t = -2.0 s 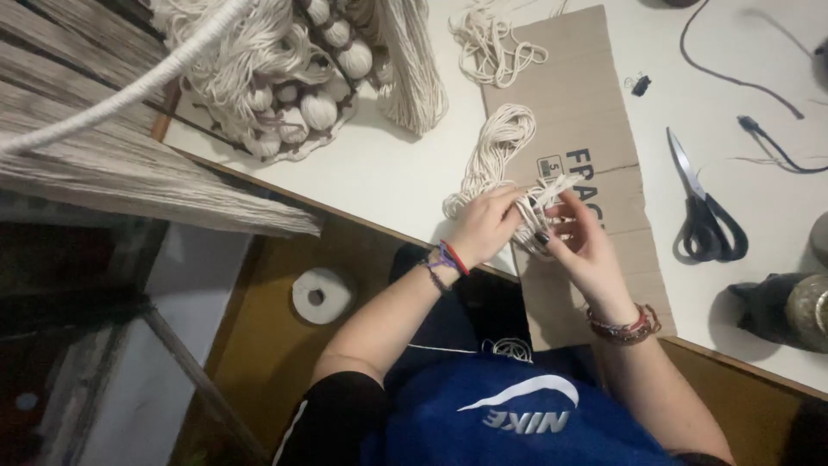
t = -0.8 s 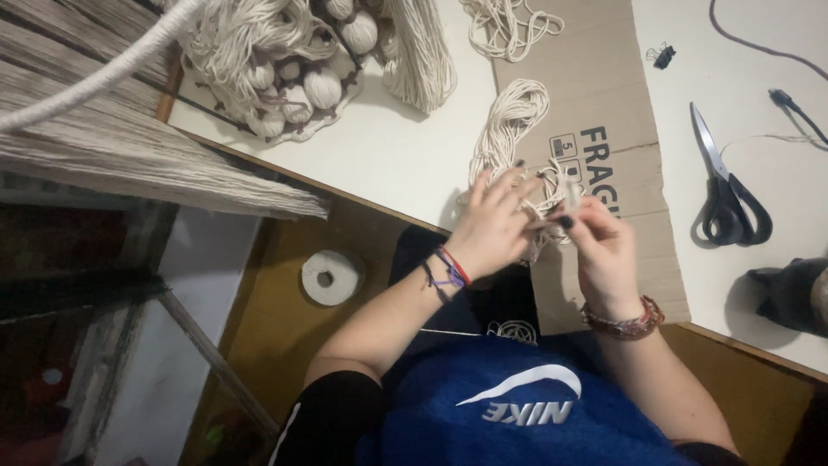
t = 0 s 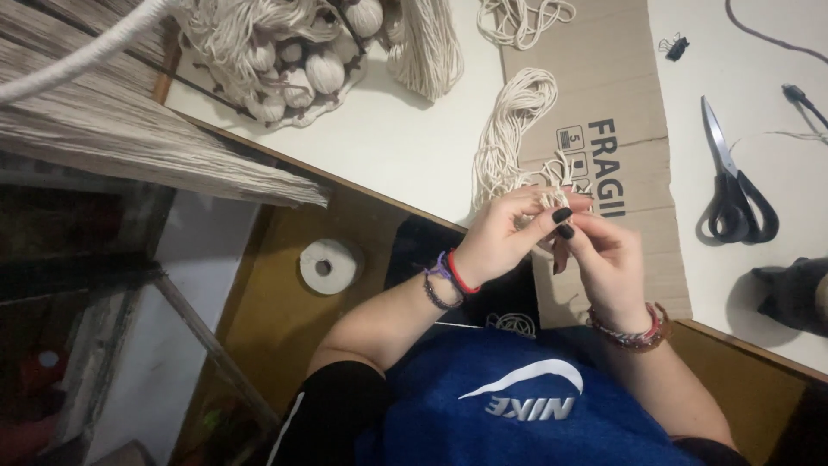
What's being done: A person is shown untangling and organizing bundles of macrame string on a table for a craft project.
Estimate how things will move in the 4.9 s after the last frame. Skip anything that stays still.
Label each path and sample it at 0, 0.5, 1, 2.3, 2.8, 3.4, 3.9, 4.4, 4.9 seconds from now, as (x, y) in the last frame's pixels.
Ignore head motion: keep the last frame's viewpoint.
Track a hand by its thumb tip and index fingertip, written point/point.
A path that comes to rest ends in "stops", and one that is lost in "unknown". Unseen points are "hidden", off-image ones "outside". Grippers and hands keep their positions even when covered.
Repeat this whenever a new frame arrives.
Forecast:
long bunch of cream macrame cords: (556, 201) (558, 201) (564, 203) (558, 208) (560, 205) (566, 197) (595, 109) (583, 104) (614, 108)
left hand: (568, 210)/(572, 229) (565, 210)/(561, 234) (561, 214)/(570, 220) (563, 196)/(568, 188) (562, 204)/(569, 191) (569, 199)/(576, 184) (606, 103)/(628, 89) (591, 98)/(616, 101) (571, 176)/(593, 105)
right hand: (564, 223)/(551, 224) (557, 221)/(551, 218) (563, 220)/(558, 221) (553, 214)/(546, 213) (553, 213)/(550, 213) (555, 209)/(549, 215) (583, 130)/(558, 121) (577, 122)/(556, 101) (601, 118)/(581, 120)

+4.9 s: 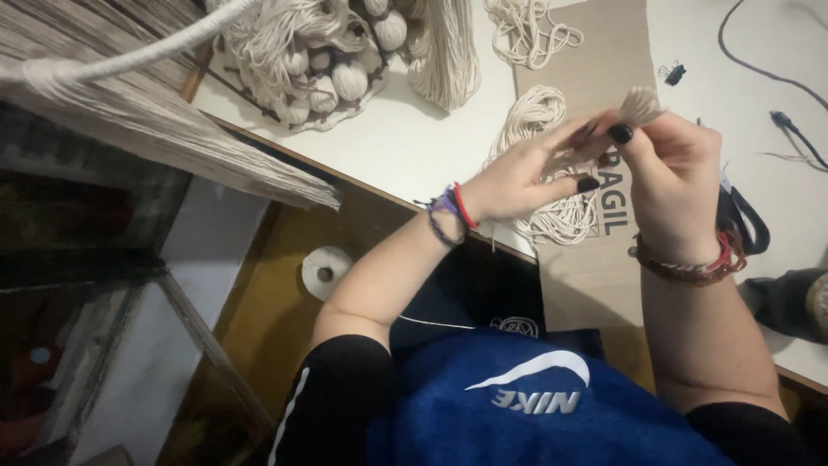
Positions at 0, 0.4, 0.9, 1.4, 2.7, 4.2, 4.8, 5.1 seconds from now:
loose pile of cream macrame strings: (541, 142) (539, 182) (487, 158) (520, 194) (502, 147) stops
long bunch of cream macrame cords: (627, 116) (654, 128) (655, 156) (596, 193) (594, 217) (642, 213) (661, 219) (671, 215)
left hand: (583, 180)/(605, 116) (511, 152)/(529, 165) (599, 188)/(620, 155) (493, 155)/(512, 161) (572, 196)/(582, 192) (545, 175)/(555, 189) (608, 234)/(627, 203) (602, 223)/(624, 208)
right hand: (616, 124)/(596, 127) (774, 105)/(756, 101) (701, 140)/(683, 138) (657, 190)/(638, 197) (602, 233)/(586, 242) (722, 252)/(708, 267) (697, 241)/(682, 257) (712, 239)/(694, 253)

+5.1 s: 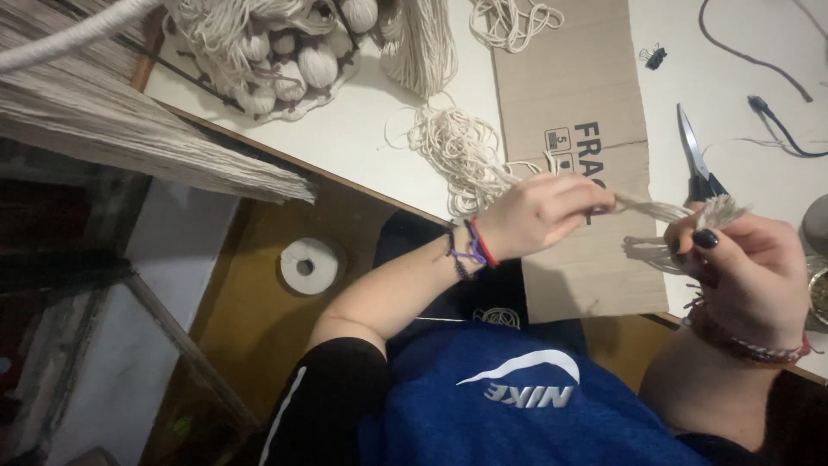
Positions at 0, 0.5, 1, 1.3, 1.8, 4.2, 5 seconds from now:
loose pile of cream macrame strings: (462, 153) (490, 180) (454, 152) (494, 187) (457, 159) (457, 159) (481, 184)
long bunch of cream macrame cords: (660, 211) (624, 191) (654, 212) (635, 190) (674, 217) (700, 221) (627, 203)
left hand: (589, 218)/(611, 204) (448, 144)/(455, 144) (544, 197)/(556, 196) (451, 148)/(465, 153) (589, 223)/(620, 162) (548, 197)/(568, 194) (481, 185)/(496, 181)
right hand: (702, 238)/(683, 251) (762, 250)/(745, 273) (725, 240)/(705, 253) (748, 247)/(727, 261) (749, 286)/(765, 296) unknown

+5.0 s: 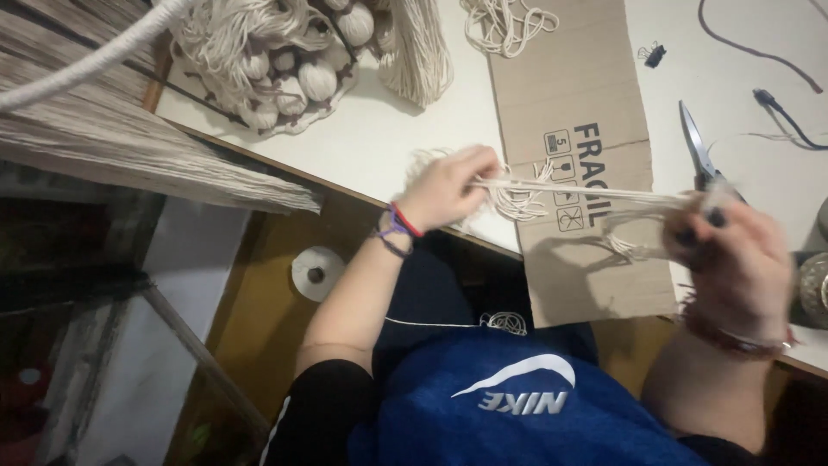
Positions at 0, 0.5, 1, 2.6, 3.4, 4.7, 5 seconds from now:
loose pile of cream macrame strings: (472, 184) (445, 150) (448, 163) (483, 171) (463, 183) stops
long bunch of cream macrame cords: (621, 198) (653, 192) (699, 230) (701, 243) (539, 285) (516, 324) (520, 312)
left hand: (476, 185)/(490, 181) (429, 144)/(439, 134) (520, 208)/(566, 146) (480, 157)/(482, 129) (508, 324)/(559, 272) (514, 311)/(520, 305) (503, 243)/(507, 235)
right hand: (706, 231)/(699, 241) (807, 279)/(799, 300) (795, 283)/(799, 274) (794, 278)/(771, 283) (553, 297)/(545, 315) (522, 310)/(516, 311) (553, 288)/(545, 289)

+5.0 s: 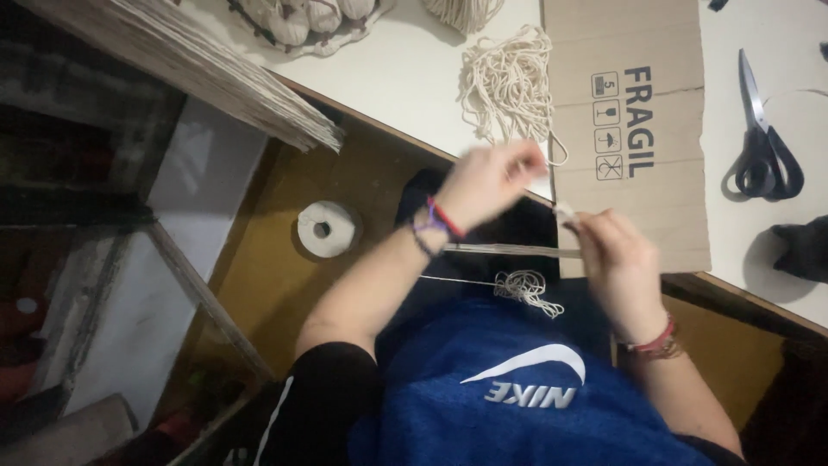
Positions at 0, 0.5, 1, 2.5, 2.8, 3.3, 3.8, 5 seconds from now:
loose pile of cream macrame strings: (508, 88) (507, 85) (521, 87) (522, 149) (522, 149) (496, 89) (582, 129) (514, 116)
long bunch of cream macrame cords: (543, 250) (571, 251) (579, 211) (605, 133) (650, 104) (685, 184) (639, 148) (661, 145)
left hand: (534, 176)/(540, 167) (528, 158)/(525, 161) (580, 64)/(585, 60) (650, 52)/(654, 48) (577, 109)/(615, 104) outside (659, 47)/(628, 75) (603, 88)/(598, 101)
right hand: (581, 226)/(572, 227) (641, 216)/(623, 224) (663, 173)/(635, 180) (656, 85)/(626, 95) (772, 41)/(750, 40) outside/(824, 131) (688, 109)/(665, 119) (714, 144)/(689, 167)

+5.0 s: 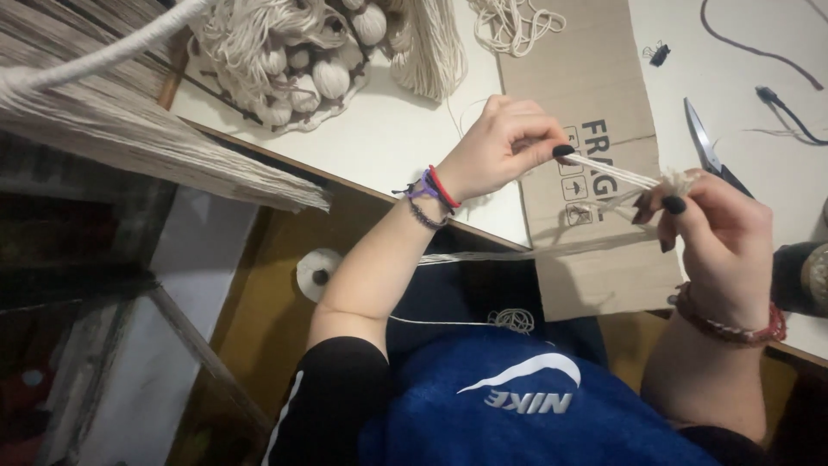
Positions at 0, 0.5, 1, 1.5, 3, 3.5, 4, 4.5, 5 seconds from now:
loose pile of cream macrame strings: (485, 175) (470, 157) (499, 140) (511, 144) (497, 121) stops
long bunch of cream macrame cords: (624, 194) (659, 222) (612, 239) (624, 224) (501, 273) (580, 231) (538, 267) (537, 246) (500, 269)
left hand: (563, 147)/(562, 157) (447, 127)/(469, 110) (523, 127)/(532, 117) (565, 114)/(554, 107) (387, 267)/(388, 209) (466, 250)/(479, 259) (508, 249)/(561, 252) (347, 197)/(354, 203) (447, 185)/(461, 196)
right hand: (671, 192)/(653, 212) (805, 192)/(777, 213) (662, 192)/(643, 203) (691, 198)/(672, 216) (579, 217)/(557, 218) (747, 162)/(721, 166) (616, 264)/(591, 278) (696, 227)/(680, 245) (507, 283)/(505, 301)

